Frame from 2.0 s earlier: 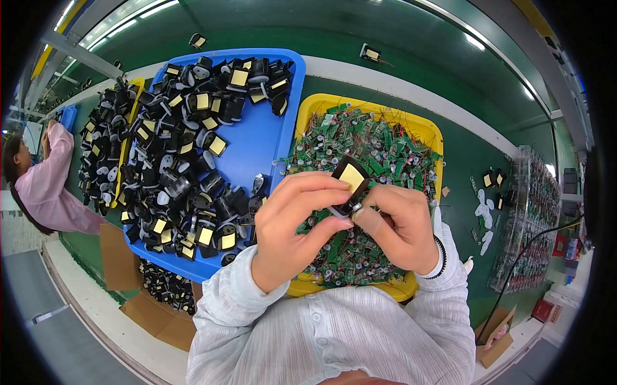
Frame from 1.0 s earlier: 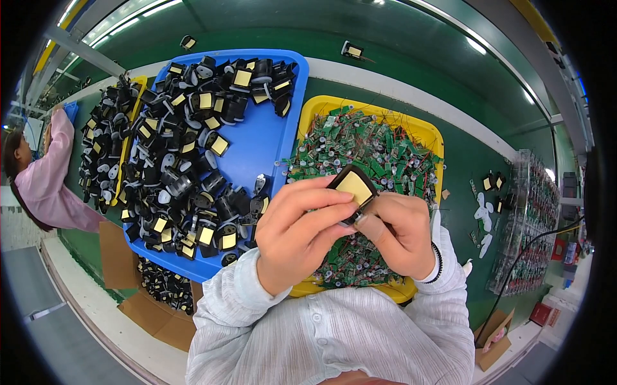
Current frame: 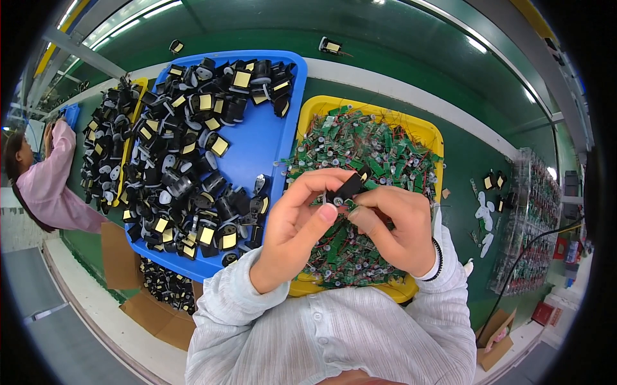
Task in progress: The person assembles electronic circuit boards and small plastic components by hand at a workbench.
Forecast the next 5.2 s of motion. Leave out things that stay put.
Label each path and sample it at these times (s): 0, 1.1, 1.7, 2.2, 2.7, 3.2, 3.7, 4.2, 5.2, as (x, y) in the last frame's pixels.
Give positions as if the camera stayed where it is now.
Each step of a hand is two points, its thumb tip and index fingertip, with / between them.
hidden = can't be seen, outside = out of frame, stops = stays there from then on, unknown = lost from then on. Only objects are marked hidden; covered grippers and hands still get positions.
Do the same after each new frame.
black plastic housing with yellow pad: (347, 189) (339, 213) (344, 215) (344, 215) (341, 201) (430, 88) (407, 70) (393, 69) (393, 69)
black plastic housing with yellow pad: (218, 145) (218, 145) (218, 145) (218, 145) (218, 145) (218, 145) (218, 145) (229, 125) (307, 163)
green circuit board with wires: (349, 205) (368, 221) (360, 217) (358, 222) (355, 211) hidden hidden hidden hidden
left hand: (332, 207)/(344, 183) (331, 216)/(336, 184) (346, 222)/(340, 191) (350, 224)/(345, 185) (348, 214)/(349, 161) (244, 152)/(234, 146) (217, 155)/(220, 143) (241, 139)/(233, 128) (312, 184)/(306, 165)
right hand: (353, 216)/(357, 211) (374, 227)/(372, 211) (369, 225)/(369, 210) (361, 228)/(366, 226) (366, 220)/(370, 212) (447, 106)/(449, 101) (418, 77)/(422, 72) (368, 185)/(374, 174) (340, 217)/(335, 203)

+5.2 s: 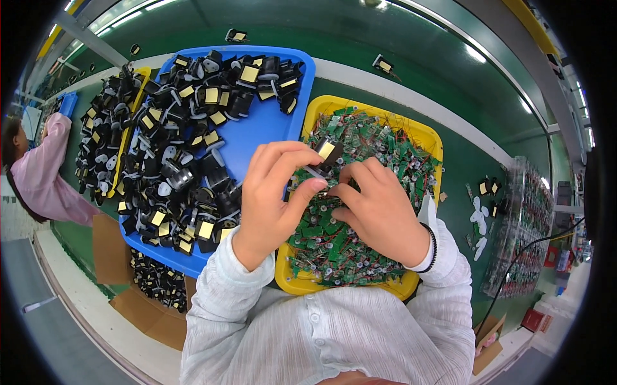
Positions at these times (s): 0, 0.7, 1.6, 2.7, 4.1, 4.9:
black plastic housing with yellow pad: (326, 157) (358, 176) (362, 181) (341, 196) (355, 198) (351, 205)
green circuit board with wires: hidden (359, 202) (358, 212) (358, 209) (355, 214) (369, 223)
left hand: (320, 180)/(316, 161) (351, 212)/(347, 188) (351, 219)/(355, 199) (339, 205)/(333, 176) (359, 221)/(356, 177) (360, 232)/(359, 179)
right hand: (344, 215)/(340, 200) (361, 211)/(366, 204) (361, 212)/(360, 210) (368, 216)/(367, 206) (359, 227)/(363, 222) (374, 233)/(378, 221)

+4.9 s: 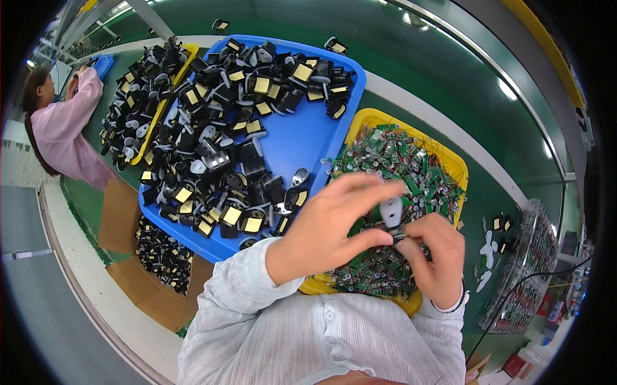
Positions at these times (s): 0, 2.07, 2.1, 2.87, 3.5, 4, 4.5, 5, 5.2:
black plastic housing with yellow pad: (391, 214) (322, 39) stops
black plastic housing with yellow pad: hidden (393, 199) (392, 198) (398, 206) (401, 204) (397, 202) (393, 213) (391, 201) (380, 214)
green circuit board with wires: hidden (421, 229) (416, 218) (406, 219) (397, 228) (394, 229) (395, 227) (396, 224) (404, 231)
left hand: (390, 241)/(398, 192) (383, 214)/(386, 193) (382, 213)/(385, 193) (391, 232)/(393, 204) (390, 240)/(396, 210) (387, 238)/(398, 214) (388, 248)/(395, 227) (384, 223)/(388, 196) (380, 223)/(386, 191)
right hand: (401, 245)/(407, 234) (421, 224)/(425, 208) (418, 228)/(422, 209) (403, 226)/(405, 218) (401, 233)/(399, 231) (397, 233)/(397, 232) (397, 238)/(396, 238) (403, 230)/(401, 214) (409, 240)/(410, 226)

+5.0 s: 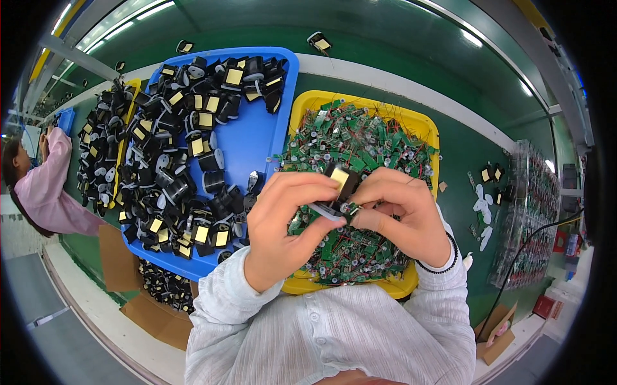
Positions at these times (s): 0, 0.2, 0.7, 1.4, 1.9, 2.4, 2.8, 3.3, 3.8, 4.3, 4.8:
black plastic housing with yellow pad: (338, 188) (327, 205) (341, 210) (342, 214) (332, 194) (326, 203) (327, 208) (326, 221) (418, 64) (398, 68) (398, 68)
black plastic housing with yellow pad: (200, 145) (200, 145) (200, 145) (200, 145) (200, 145) (200, 145) (200, 145) (200, 145) (203, 140) (206, 134) (208, 130)
green circuit board with wires: (351, 211) (361, 216) (364, 205) (358, 210) (346, 211) (340, 226) (340, 229) hidden hidden hidden hidden
left hand: (338, 212)/(331, 183) (331, 214)/(327, 179) (338, 215)/(338, 185) (347, 222)/(338, 193) (354, 228)/(340, 154) (341, 225)/(335, 162) (344, 234)/(344, 173) (343, 240)/(348, 192) (215, 136)/(196, 135) (211, 136)/(197, 139) (224, 141)/(211, 138)
right hand: (361, 215)/(354, 199) (369, 225)/(366, 209) (377, 205)/(380, 197) (370, 213)/(379, 208) (354, 223)/(360, 214) (342, 239)/(352, 226) (342, 240)/(350, 226) (343, 240)/(347, 226) (433, 74)/(438, 74) (425, 69)/(433, 58) (355, 164)/(353, 157)

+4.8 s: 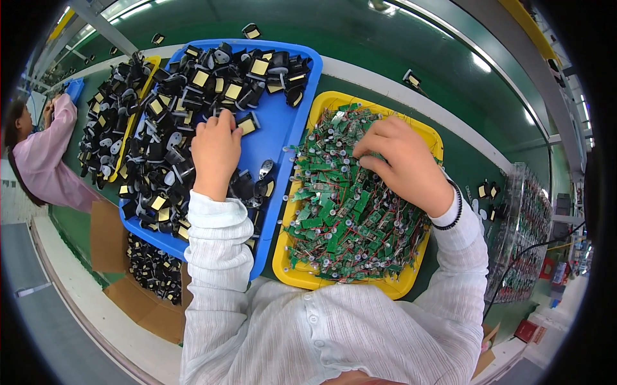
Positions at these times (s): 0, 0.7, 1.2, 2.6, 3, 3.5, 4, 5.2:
black plastic housing with yellow pad: (224, 116) (285, 138) (354, 181) (363, 187) (364, 178) (356, 187) (341, 190) (354, 194)
green circuit board with wires: hidden (379, 192) (382, 193) (363, 213) (357, 198) (349, 207) (364, 210) (361, 211)
left hand: (237, 129)/(226, 124) (280, 139)/(276, 120) (349, 208)/(349, 181) (353, 222)/(358, 204) (341, 197)/(354, 179) (340, 201)/(348, 185) (342, 206)/(339, 172) (360, 215)/(356, 171)
right hand: (367, 163)/(367, 156) (386, 194)/(389, 185) (366, 210)/(364, 195) (364, 218)/(359, 218) (358, 209)/(355, 201) (350, 219)/(347, 201) (372, 222)/(370, 208) (364, 226)/(369, 221)

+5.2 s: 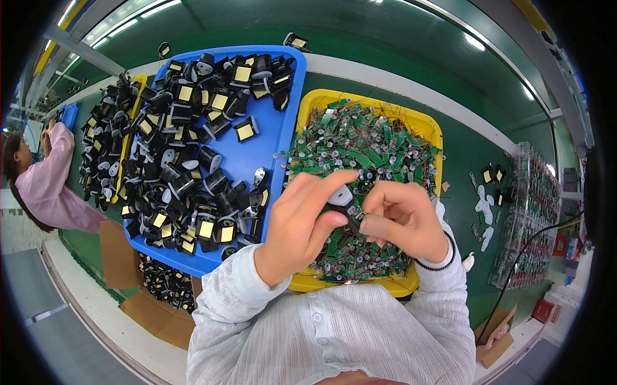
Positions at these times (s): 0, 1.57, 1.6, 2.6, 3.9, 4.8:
black plastic housing with yellow pad: (342, 202) (420, 61) (421, 61) (400, 67) stops
black plastic housing with yellow pad: (246, 129) (243, 126) (244, 125) (297, 155) (343, 180) (348, 181)
green circuit board with wires: hidden hidden hidden (370, 161) (358, 207) hidden
left hand: (355, 220)/(348, 173) (267, 132)/(260, 120) (267, 133)/(260, 121) (307, 166)/(300, 145) (342, 203)/(340, 176) (344, 220)/(343, 203)
right hand: (360, 230)/(366, 224) (430, 75)/(434, 75) (429, 69)/(433, 70) (376, 163)/(389, 153) (366, 206)/(365, 205) (352, 212)/(359, 210)

